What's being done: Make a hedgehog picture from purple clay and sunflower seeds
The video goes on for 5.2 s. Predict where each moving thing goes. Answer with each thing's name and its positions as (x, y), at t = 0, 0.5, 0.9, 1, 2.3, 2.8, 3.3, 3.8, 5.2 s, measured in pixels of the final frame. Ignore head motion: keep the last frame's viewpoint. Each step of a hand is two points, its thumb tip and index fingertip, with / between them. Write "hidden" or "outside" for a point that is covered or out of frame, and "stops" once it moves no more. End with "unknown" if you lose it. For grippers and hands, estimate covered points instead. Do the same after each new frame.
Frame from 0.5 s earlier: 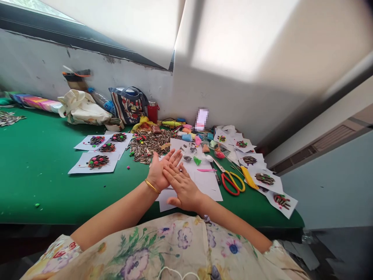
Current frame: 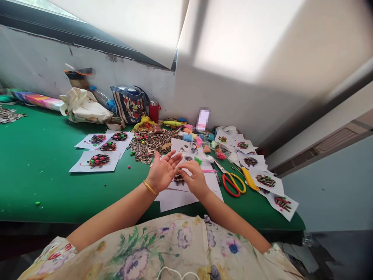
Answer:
small plastic bag of dark clay: (188, 158) (188, 158) (188, 158) (188, 158) (188, 158) (188, 158) (188, 158) (188, 158) (187, 168)
left hand: (158, 149)/(176, 152) (175, 183)/(177, 178) (177, 183)/(177, 179) (177, 183)/(177, 180) (176, 179)/(176, 180) (176, 180)/(175, 177) (176, 179)/(175, 177) (176, 180)/(175, 176) (179, 173)/(179, 173)

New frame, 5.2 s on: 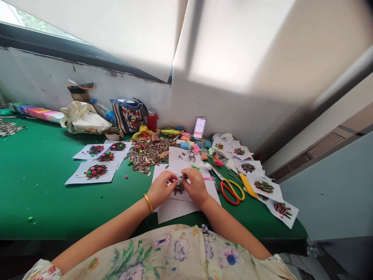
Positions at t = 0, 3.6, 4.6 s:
small plastic bag of dark clay: (185, 177) (194, 186) (194, 175)
left hand: (177, 182)/(177, 182) outside (180, 233)/(184, 238)
right hand: (185, 179)/(181, 174) (193, 188)/(191, 182) (193, 177)/(192, 171)

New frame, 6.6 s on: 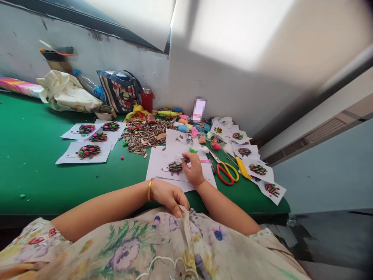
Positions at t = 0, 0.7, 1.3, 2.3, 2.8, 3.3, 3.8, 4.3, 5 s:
small plastic bag of dark clay: (185, 159) (185, 163) (186, 155) (193, 154) (191, 155) (184, 157) (182, 160) (181, 159) (179, 160)
left hand: (181, 220)/(178, 221) (172, 224)/(171, 220) (189, 217)/(195, 215) (189, 227)/(192, 226) (203, 208)/(201, 209) (175, 156)/(175, 156) (173, 161)/(174, 161) (174, 160)/(179, 157) (175, 161)/(175, 161)
right hand: (185, 162)/(182, 155) (186, 166)/(182, 160) (184, 157)/(183, 151) (191, 156)/(190, 150) (190, 157)/(189, 151) (185, 160)/(183, 154) (184, 161)/(181, 155) (183, 161)/(181, 157) (181, 162)/(178, 155)

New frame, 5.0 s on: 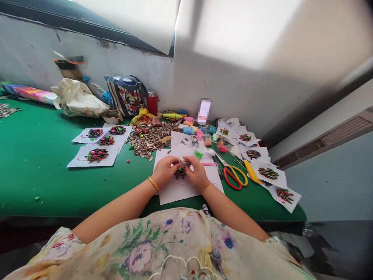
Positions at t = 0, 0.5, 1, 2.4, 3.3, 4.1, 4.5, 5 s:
small plastic bag of dark clay: (184, 163) (184, 163) (185, 164) (190, 156) (187, 153) stops
left hand: (181, 165)/(180, 165) (180, 164)/(182, 164) (181, 162)/(182, 163) (176, 159)/(179, 154) (179, 162)/(177, 160) (178, 161)/(174, 159) (177, 164)/(176, 155) (179, 161)/(179, 153)
right hand: (187, 166)/(183, 158) (187, 166)/(182, 159) (188, 166)/(182, 160) (192, 161)/(190, 151) (186, 164)/(178, 158) stops

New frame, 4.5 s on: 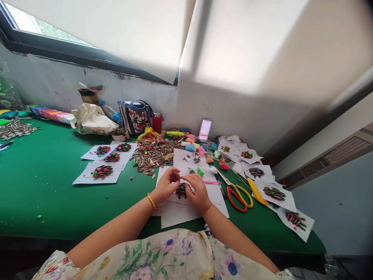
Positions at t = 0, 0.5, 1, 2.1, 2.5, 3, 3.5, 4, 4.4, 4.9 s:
left hand: (181, 182)/(179, 173) (182, 179)/(182, 171) (178, 175)/(180, 173) (173, 169)/(171, 171) (176, 172)/(175, 171) (181, 180)/(179, 179) (177, 176)/(180, 176) (178, 181)/(177, 180) (181, 184)/(182, 182) (181, 185)/(185, 178)
right hand: (187, 184)/(181, 178) (189, 184)/(183, 178) (192, 182)/(190, 174) (186, 203)/(188, 177) (190, 180)/(188, 170) (193, 182)/(187, 178) (192, 183)/(186, 179) (190, 185)/(185, 180) (185, 186)/(183, 182) (183, 186)/(180, 186)

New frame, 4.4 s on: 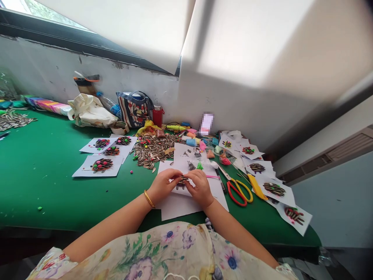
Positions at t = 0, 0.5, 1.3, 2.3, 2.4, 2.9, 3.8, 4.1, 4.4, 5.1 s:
small plastic bag of red clay: (225, 161) (225, 161) (225, 161) (225, 161) (225, 161) (225, 161) (223, 159) (224, 156) (197, 165) (188, 172)
small plastic bag of white clay: (205, 163) (205, 163) (205, 163) (209, 164) (209, 165) (209, 167) (210, 170) stops
left hand: (181, 178)/(183, 177) (182, 180)/(185, 172) (173, 169)/(175, 168) (173, 167)/(174, 167) (173, 167)/(174, 167) (185, 175)/(185, 171) (178, 163)/(180, 164) (171, 167)/(175, 162) (181, 167)/(182, 165) (184, 172)/(185, 172)
right hand: (185, 180)/(183, 177) (183, 181)/(181, 180) (196, 175)/(193, 175) (212, 168)/(212, 160) (212, 169)/(211, 159) (196, 180)/(185, 173) (224, 161)/(224, 156) (224, 158)/(223, 156) (194, 168)/(196, 161) (186, 174)/(186, 171)

